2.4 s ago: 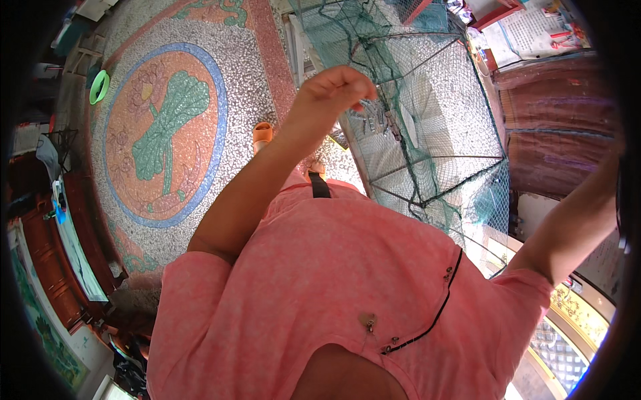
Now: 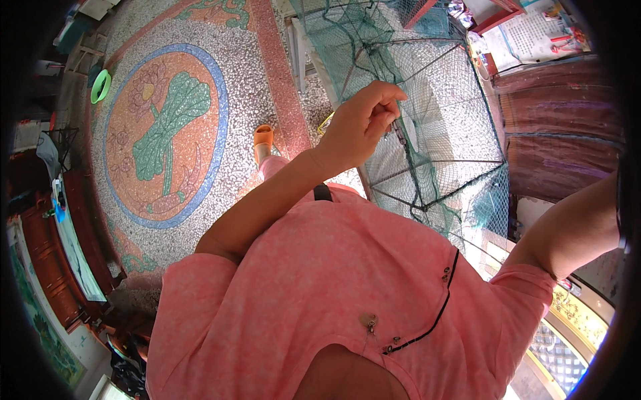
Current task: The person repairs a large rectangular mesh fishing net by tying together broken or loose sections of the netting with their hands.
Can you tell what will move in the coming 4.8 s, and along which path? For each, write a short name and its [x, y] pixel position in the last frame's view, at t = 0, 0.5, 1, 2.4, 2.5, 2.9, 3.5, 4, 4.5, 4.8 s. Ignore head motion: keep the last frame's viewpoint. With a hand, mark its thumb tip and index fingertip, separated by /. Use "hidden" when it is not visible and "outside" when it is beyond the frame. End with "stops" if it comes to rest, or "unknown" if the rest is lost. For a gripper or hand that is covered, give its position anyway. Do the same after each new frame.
dark green netting needle wound with twine: hidden hidden [428, 107] [545, 96] [556, 96] [426, 102] [385, 106] [453, 89] [548, 79] [437, 82]
left hand: [391, 116]/[401, 102] [346, 79]/[355, 88] [358, 104]/[365, 113] [380, 98]/[382, 105] [361, 80]/[365, 90] [354, 91]/[358, 103] [345, 100]/[348, 107] [375, 116]/[374, 92] [371, 84]/[371, 90] [342, 70]/[347, 78]

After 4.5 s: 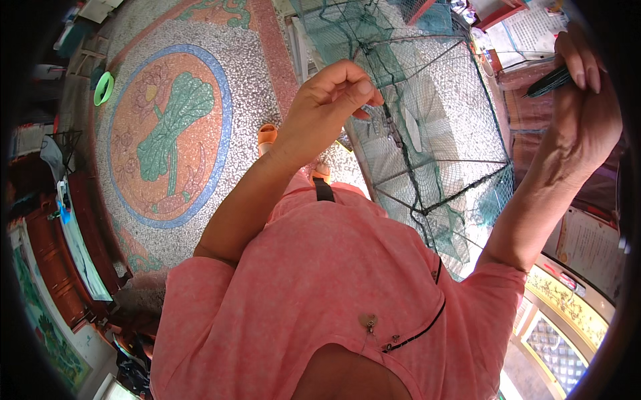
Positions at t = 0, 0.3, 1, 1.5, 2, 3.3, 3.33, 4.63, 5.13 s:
dark green netting needle wound with twine: [554, 79] [439, 82] [417, 90] [396, 92] [466, 49] [411, 82] [408, 83] [531, 86] [425, 75]
left hand: [370, 85]/[370, 91] [340, 71]/[346, 78] [350, 89]/[351, 98] [345, 96]/[347, 98] [390, 121]/[389, 106] [339, 79]/[344, 88] [339, 80]/[343, 88] [383, 84]/[379, 84] [338, 66]/[343, 75]

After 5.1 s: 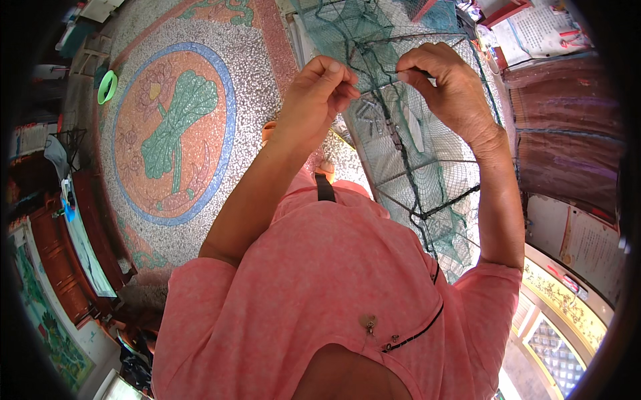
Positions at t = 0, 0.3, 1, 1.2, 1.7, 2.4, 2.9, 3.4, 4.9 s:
dark green netting needle wound with twine: [426, 74] [415, 76] [389, 78] [372, 72] [483, 84] [414, 69] [409, 66] hidden [418, 63]
left hand: [337, 66]/[342, 75] [337, 67]/[344, 79] [342, 83]/[343, 81] [350, 84]/[352, 80] [381, 93]/[376, 88] [333, 63]/[338, 70] [327, 68]/[333, 73] [337, 70]/[341, 75] [321, 48]/[328, 53]
right hand: [408, 73]/[407, 68] [399, 75]/[398, 69] [359, 85]/[360, 79] [348, 96]/[344, 89] unknown

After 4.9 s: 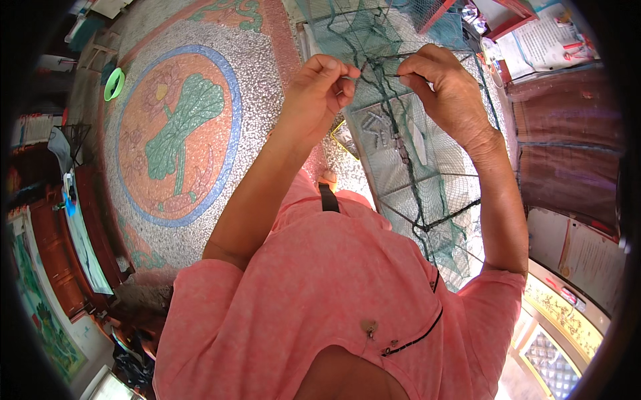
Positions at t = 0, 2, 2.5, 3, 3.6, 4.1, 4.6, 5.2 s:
dark green netting needle wound with twine: [426, 79] hidden [432, 64] [411, 72] [460, 42] [547, 4] [570, 80] [419, 95]
left hand: [332, 61]/[338, 66] [369, 80]/[370, 86] [335, 45]/[345, 57] [343, 59]/[351, 70] [344, 61]/[351, 61] [386, 59]/[382, 56] [361, 7]/[363, 26] [353, 46]/[346, 66]

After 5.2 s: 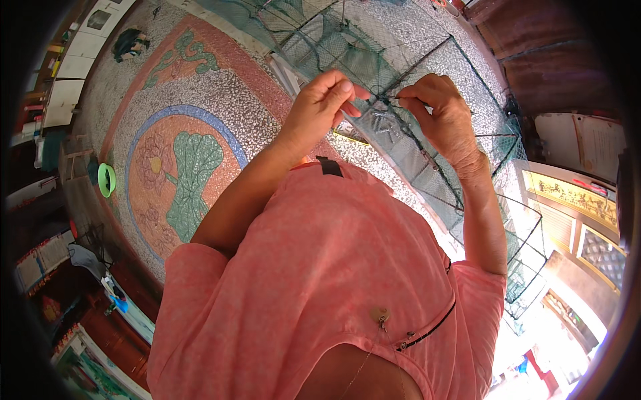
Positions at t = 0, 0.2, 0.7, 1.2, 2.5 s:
dark green netting needle wound with twine: [423, 101] [418, 98] [393, 89] hidden [383, 60]
left hand: [352, 80]/[352, 100] [357, 84]/[359, 101] [347, 93]/[350, 102] [386, 111]/[386, 87] [333, 55]/[335, 67]
right hand: [408, 103]/[407, 98] [402, 103]/[404, 91] [373, 106]/[371, 99] [376, 30]/[371, 26] [370, 62]/[371, 60]

